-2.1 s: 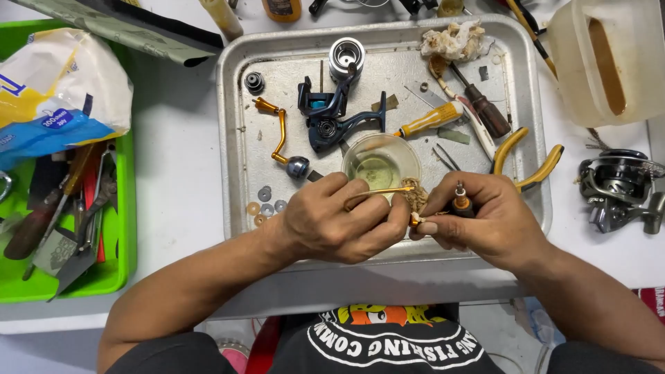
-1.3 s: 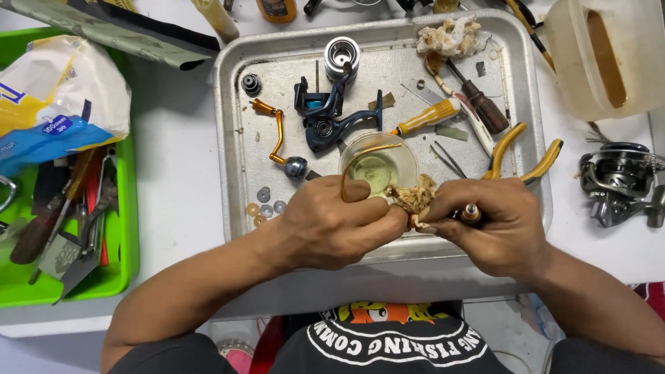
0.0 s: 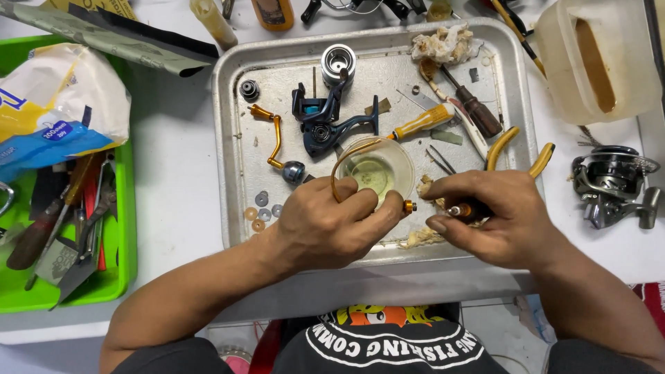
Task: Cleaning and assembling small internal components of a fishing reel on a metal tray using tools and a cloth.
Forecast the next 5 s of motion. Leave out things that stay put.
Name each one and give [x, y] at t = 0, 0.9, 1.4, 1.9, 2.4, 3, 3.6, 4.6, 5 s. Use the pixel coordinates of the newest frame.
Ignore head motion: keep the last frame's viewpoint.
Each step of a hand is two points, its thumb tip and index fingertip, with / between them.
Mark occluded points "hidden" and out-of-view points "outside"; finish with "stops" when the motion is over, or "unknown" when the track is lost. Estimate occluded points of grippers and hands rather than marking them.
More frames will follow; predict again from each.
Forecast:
gold curved bail wire: [341, 160] [373, 157] [364, 156] [359, 158] [342, 144] [328, 142] [335, 145] [352, 156] [352, 156]
black and gold precision screwdriver: [468, 210] [433, 217] [438, 211] [445, 212] [431, 213] [440, 217] [436, 206] [441, 244] [466, 215]
left hand: [394, 203]/[395, 198] [399, 222]/[396, 232] [397, 217]/[378, 229] [396, 218]/[366, 229] [395, 212]/[366, 219] [387, 199]/[371, 207] [392, 212]/[365, 217] [397, 211]/[373, 224] [405, 223]/[378, 223]
right hand: [430, 223]/[427, 194] [430, 221]/[411, 201] [436, 212]/[416, 200] [435, 212]/[411, 204] [428, 208]/[409, 194] [417, 215]/[405, 192] [426, 204]/[402, 195] [423, 227]/[417, 223] [430, 229]/[426, 208]

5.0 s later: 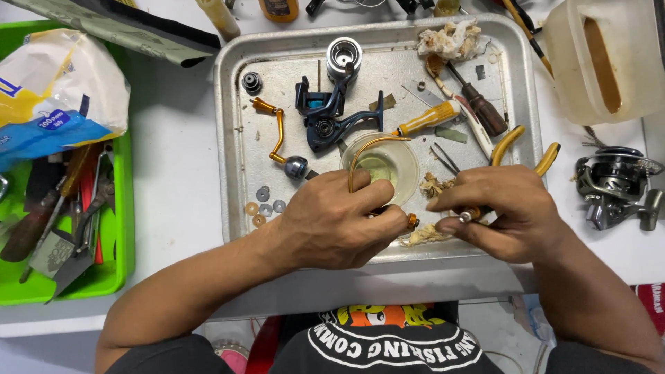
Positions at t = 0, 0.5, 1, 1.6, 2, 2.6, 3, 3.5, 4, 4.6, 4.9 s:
gold curved bail wire: [357, 152] [389, 146] [396, 151] [389, 156] [399, 162] [401, 162] [409, 197] [398, 252] [394, 276] [399, 270] [395, 274]
black and gold precision screwdriver: [473, 214] [424, 228] [421, 230] [435, 224] [442, 230] [430, 230] [464, 221] [457, 207] [435, 214] [427, 208] [426, 209]
left hand: [411, 221]/[383, 221] [409, 226]/[388, 219] [408, 226]/[385, 217] [395, 221]/[373, 221] [410, 238]/[382, 229] [408, 240]/[388, 231] [404, 226]/[396, 203] [398, 209]/[405, 221] [404, 219]/[400, 236] [396, 211]/[415, 231] [397, 213]/[415, 232]
right hand: [435, 227]/[432, 206] [427, 229]/[409, 210] [421, 228]/[408, 213] [425, 215]/[406, 220] [425, 226]/[416, 229] [406, 234]/[421, 237] [449, 226]/[453, 202] [437, 205]/[441, 192] [415, 213]/[415, 196] [414, 205]/[410, 188] [420, 206]/[406, 190]

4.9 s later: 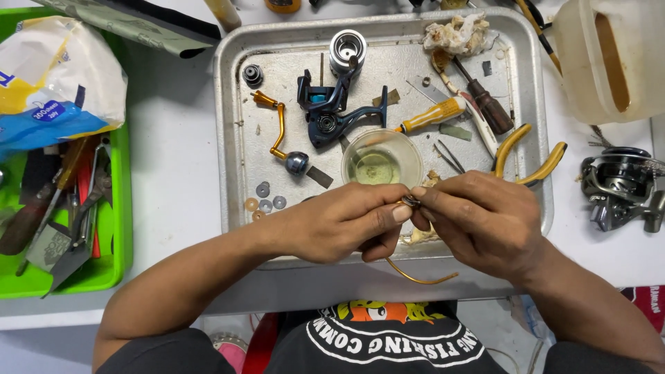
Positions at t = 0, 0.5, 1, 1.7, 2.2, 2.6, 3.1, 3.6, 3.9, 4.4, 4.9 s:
gold curved bail wire: [405, 275] hidden hidden [261, 150] [253, 122] [227, 101] [273, 104] [266, 110] stops
black and gold precision screwdriver: [434, 208] [437, 214] [453, 216] [484, 139] [469, 70] [435, 69] [471, 144] [437, 209] [448, 194] [425, 211] [413, 207]
small metal line roller: [425, 82] [425, 82] [425, 82] [425, 82] [425, 82] [426, 113] [428, 159] [394, 210] [375, 206] [379, 205] [384, 205]
left hand: [405, 211]/[422, 231] [399, 217]/[388, 211] [406, 220]/[395, 222] [255, 89]/[276, 119] [238, 122]/[216, 115] [263, 163]/[245, 151] [297, 160]/[270, 134] [395, 218]/[400, 206] [373, 213]/[393, 203] [380, 206]/[394, 206] [391, 222]/[396, 198]
right hand: [427, 204]/[414, 188] [409, 209]/[399, 193] [420, 212]/[410, 198] [468, 143]/[472, 135] [455, 86]/[468, 57] [423, 84]/[439, 69] [440, 170]/[434, 144] [399, 220]/[394, 198] [436, 207]/[430, 178] [427, 224]/[420, 203] [426, 220]/[420, 199]

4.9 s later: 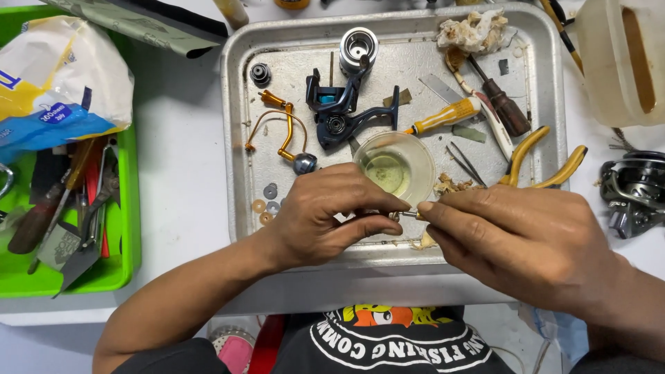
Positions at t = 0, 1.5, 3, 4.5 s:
black and gold precision screwdriver: [424, 216] [424, 203] [421, 201] [443, 214]
small metal line roller: [394, 215] [401, 199] [389, 195] [380, 206]
left hand: [401, 231]/[406, 207] [396, 211]/[396, 200] [387, 210]/[385, 187] [380, 193]/[379, 222]
right hand: [436, 231]/[430, 209] [423, 213]/[420, 195] [420, 210]/[421, 196] [420, 211]/[411, 205]

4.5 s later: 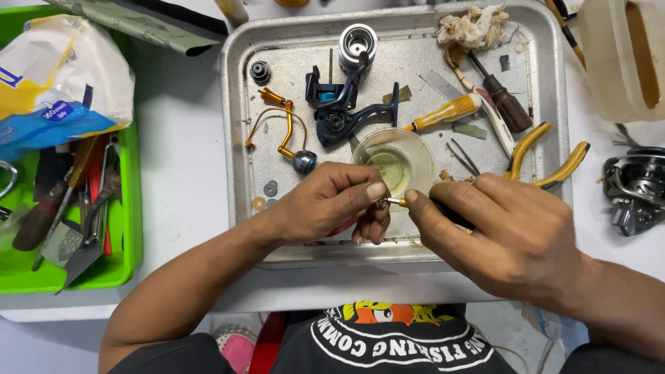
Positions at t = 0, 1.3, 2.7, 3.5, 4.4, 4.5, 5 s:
black and gold precision screwdriver: [445, 210] [443, 207] [422, 206] [445, 207] [431, 208] [430, 207] [422, 201]
small metal line roller: [381, 203] [376, 207] [385, 200] [384, 204] [387, 201] [389, 202] [397, 199]
left hand: [381, 190]/[381, 218] [373, 194]/[378, 220] [382, 213]/[380, 194] [377, 212]/[379, 196] [382, 210]/[389, 194] [382, 211]/[390, 195] [391, 206]/[397, 192]
right hand: [421, 206]/[413, 201] [420, 197]/[420, 203] [420, 219]/[429, 204] [437, 213]/[437, 193] [430, 215]/[428, 198] [425, 211]/[425, 197] [421, 203]/[421, 194]

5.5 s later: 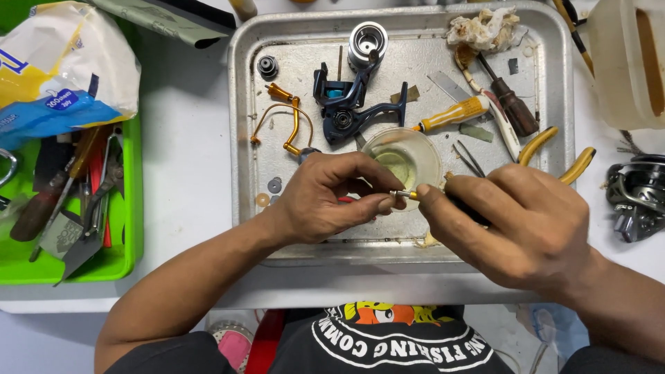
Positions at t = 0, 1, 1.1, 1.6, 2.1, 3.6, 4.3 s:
black and gold precision screwdriver: [455, 203] [457, 196] [455, 195] [453, 190] [430, 180] [443, 169] [429, 155]
small metal line roller: [395, 193] [395, 187] [397, 189] [394, 186] [392, 178] [390, 172] [405, 154]
left hand: [393, 206]/[397, 188] [391, 193]/[397, 183] [392, 196]/[395, 185] [393, 196]/[392, 186] [391, 190]/[389, 179] [390, 181]/[387, 171] [410, 164]/[401, 151]
right hand: [426, 194]/[427, 192] [428, 190]/[423, 181] [424, 195]/[425, 185] [421, 182]/[423, 177] [419, 179]/[424, 170] [414, 163]/[423, 166] [409, 154]/[416, 140]

